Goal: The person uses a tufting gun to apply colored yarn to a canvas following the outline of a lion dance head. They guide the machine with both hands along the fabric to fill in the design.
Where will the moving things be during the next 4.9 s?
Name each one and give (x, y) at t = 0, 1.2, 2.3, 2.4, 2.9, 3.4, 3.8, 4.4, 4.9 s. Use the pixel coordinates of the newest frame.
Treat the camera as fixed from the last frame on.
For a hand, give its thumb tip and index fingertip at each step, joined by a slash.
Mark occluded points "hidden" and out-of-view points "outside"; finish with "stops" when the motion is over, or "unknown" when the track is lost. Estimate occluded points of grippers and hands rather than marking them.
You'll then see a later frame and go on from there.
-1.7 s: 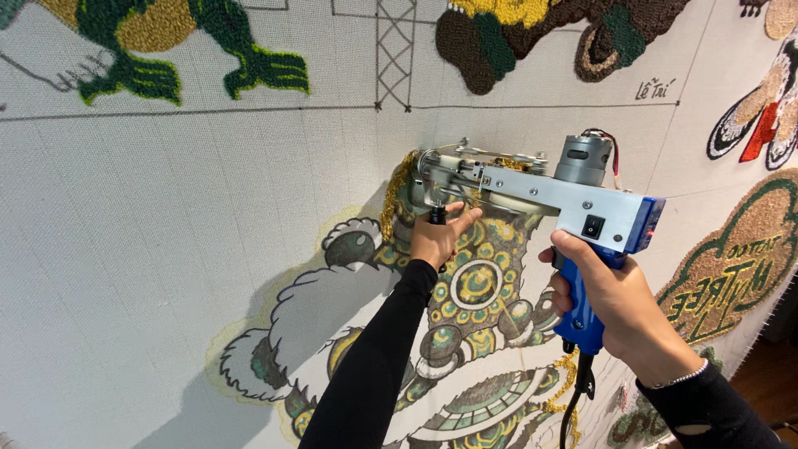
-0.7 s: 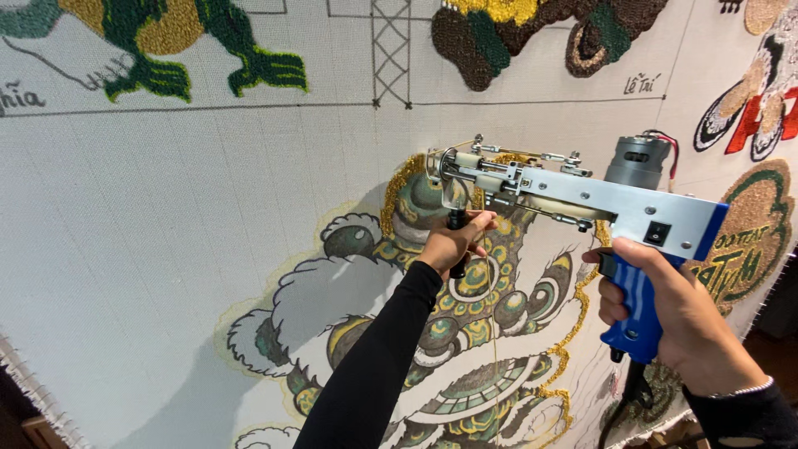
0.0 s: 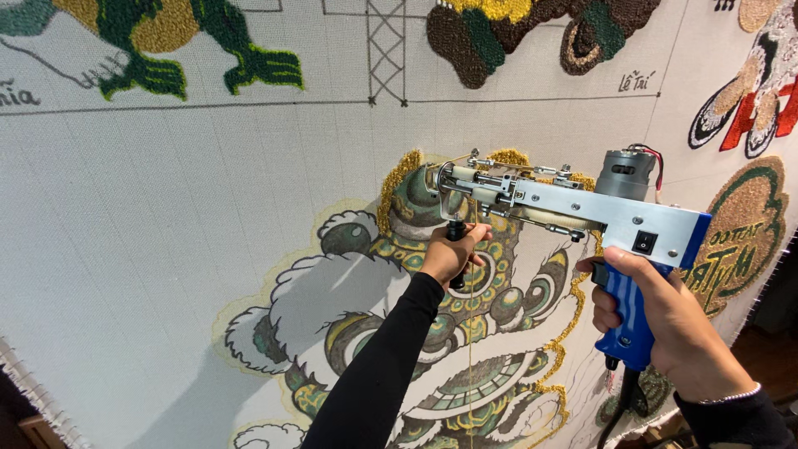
blue and silver tufting gun: (607, 215) (553, 194) (634, 216) (633, 215) (615, 218) (570, 200) (555, 198) (570, 188) (611, 193)
left hand: (483, 227)/(488, 236) (454, 199)/(458, 200) (497, 214)/(502, 214) (493, 221)/(496, 220) (486, 226)/(491, 228) (467, 214)/(468, 215) (457, 208)/(460, 209) (461, 200)/(465, 198) (488, 208)/(491, 208)
right hand: (609, 252)/(583, 270) (541, 224)/(539, 247) (639, 252)/(603, 261) (639, 255)/(603, 265) (621, 258)/(588, 269) (566, 234)/(550, 250) (546, 229)/(544, 246) (558, 220)/(546, 240) (616, 230)/(580, 247)

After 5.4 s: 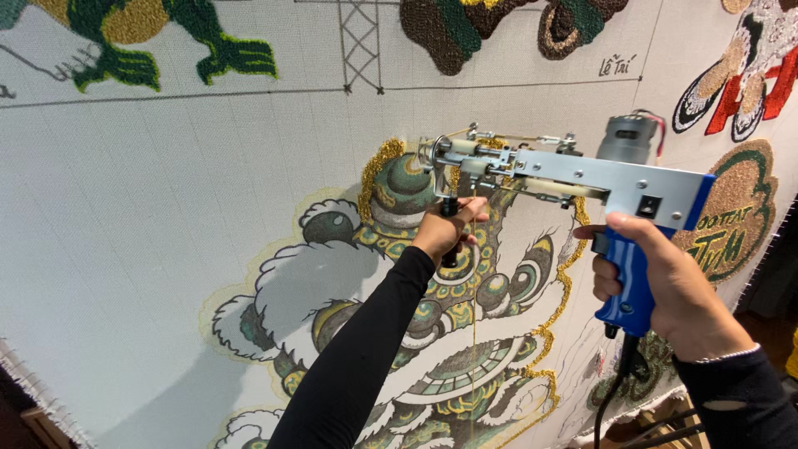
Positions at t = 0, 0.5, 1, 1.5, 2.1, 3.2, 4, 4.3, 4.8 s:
blue and silver tufting gun: (611, 181) (588, 183) (570, 185) (570, 194) (631, 219) (636, 240) (616, 230) (608, 224) (604, 207)
left hand: (478, 205)/(482, 206) (468, 213)/(471, 217) (461, 205)/(462, 209) (462, 201)/(466, 203) (489, 214)/(488, 215) (419, 177)/(409, 184) (475, 229)/(472, 234) (477, 232)/(483, 236) (478, 221)/(480, 227)
right hand: (614, 217)/(578, 236) (591, 219)/(560, 239) (569, 221)/(552, 235) (565, 234)/(553, 241) (647, 258)/(599, 260) (648, 277)/(601, 281) (631, 269)/(585, 276) (624, 260)/(579, 268) (612, 244)/(574, 255)

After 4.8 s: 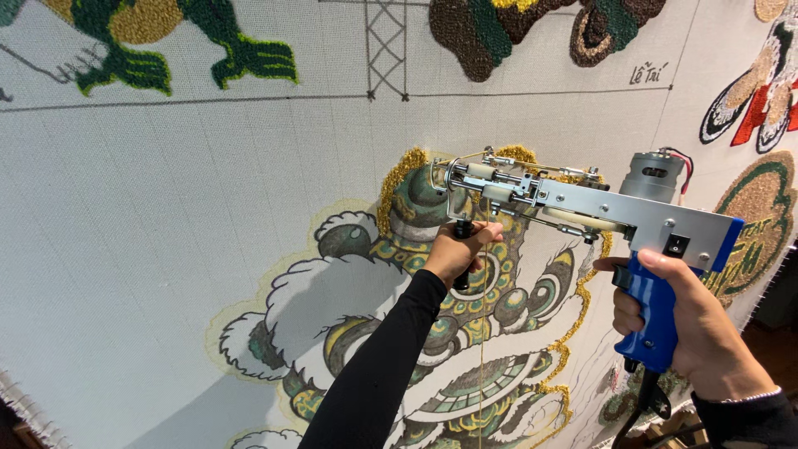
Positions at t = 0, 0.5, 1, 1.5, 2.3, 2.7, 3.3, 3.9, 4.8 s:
blue and silver tufting gun: (633, 216) (613, 205) (571, 192) (567, 179) (634, 190) (651, 208) (628, 202) (568, 185) (627, 198)
left hand: (498, 226)/(498, 232) (487, 222)/(487, 231) (465, 204)/(466, 215) (461, 192)/(461, 207) (494, 203)/(502, 204) (507, 217)/(510, 221) (497, 213)/(499, 222) (466, 199)/(468, 205) (496, 203)/(490, 201)
right hand: (644, 255)/(600, 265) (621, 241)/(581, 258) (560, 229)/(548, 246) (555, 215)/(549, 241) (643, 234)/(604, 248) (659, 251)/(612, 264) (633, 240)/(595, 258) (562, 221)/(555, 238) (635, 238)/(596, 255)

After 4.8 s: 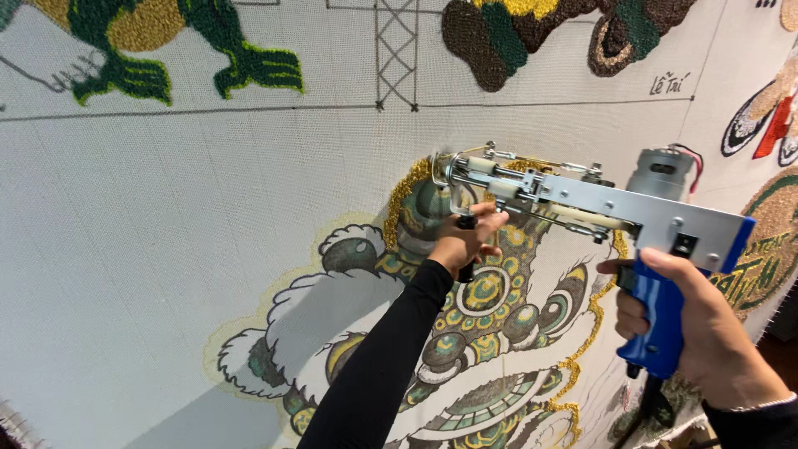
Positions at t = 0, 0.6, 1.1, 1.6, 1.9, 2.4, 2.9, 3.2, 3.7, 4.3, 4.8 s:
blue and silver tufting gun: (640, 215) (579, 261) (460, 298) (449, 288) (452, 295) (431, 291) (430, 293) (436, 299) (437, 306) (446, 315) (448, 317)
left hand: (503, 215)/(496, 212) (468, 271)/(475, 276) (371, 342)/(375, 341) (357, 348)/(360, 345) (359, 355)/(360, 352) (346, 359)/(348, 358) (343, 362)/(342, 360) (347, 365)/(345, 362) (354, 372)/(349, 368) (354, 380)/(348, 380) (355, 379)/(351, 381)
right hand: (649, 256)/(607, 272) (633, 264)/(625, 266) (442, 189)/(454, 186) (437, 184)/(442, 185) (437, 178)/(446, 178) (443, 192)/(455, 194) (442, 195)/(453, 201) (439, 178)/(444, 180) (435, 186)/(439, 184) (432, 166)/(434, 162) (442, 157)/(448, 157)

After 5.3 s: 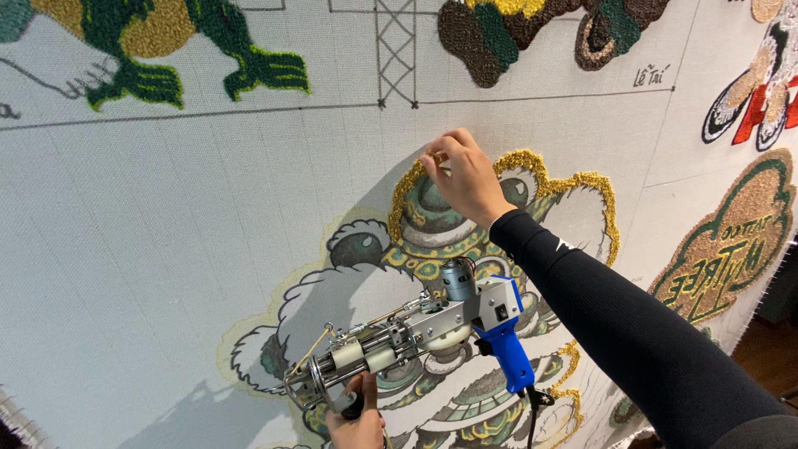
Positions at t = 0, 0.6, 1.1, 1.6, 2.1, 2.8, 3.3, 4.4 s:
blue and silver tufting gun: (459, 316) (459, 316) (462, 322) (462, 324) (470, 328) (472, 332) (488, 322) (635, 275)
left hand: (372, 377)/(369, 377) (368, 379)/(363, 381) (372, 380)/(367, 383) (373, 383)/(368, 384) (375, 387)/(368, 391) (376, 390)/(371, 393) (383, 366)/(380, 364) (500, 290)/(500, 295)
right hand: (424, 160)/(428, 154) (444, 150)/(446, 149) (436, 153)/(437, 150) (453, 152)/(451, 161) (441, 181)/(447, 177) (449, 183)/(445, 181) (526, 239)/(493, 256) (660, 301)/(626, 325)

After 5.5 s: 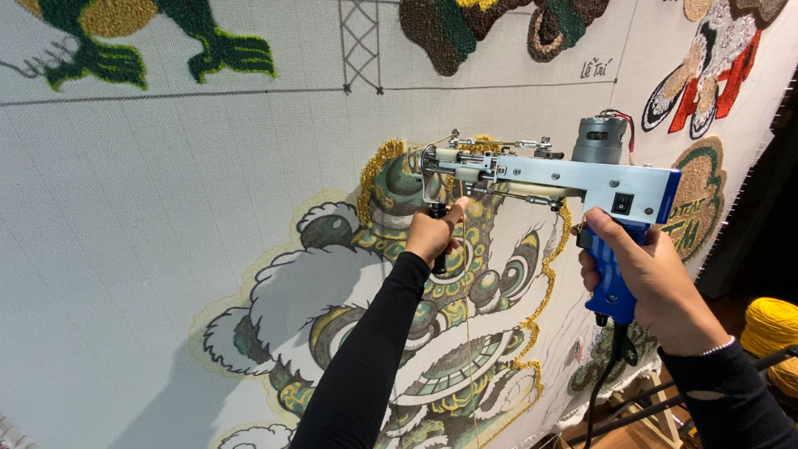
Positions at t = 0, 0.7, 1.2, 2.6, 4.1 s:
blue and silver tufting gun: (586, 181) (544, 176) (531, 174) (630, 208) (513, 302)
left hand: (465, 201)/(460, 223) (443, 196)/(444, 212) (434, 189)/(436, 204) (499, 226)/(509, 228) (428, 311)/(419, 306)
right hand: (594, 216)/(591, 234) (544, 215)/(543, 232) (522, 204)/(520, 219) (594, 276)/(559, 260) unknown

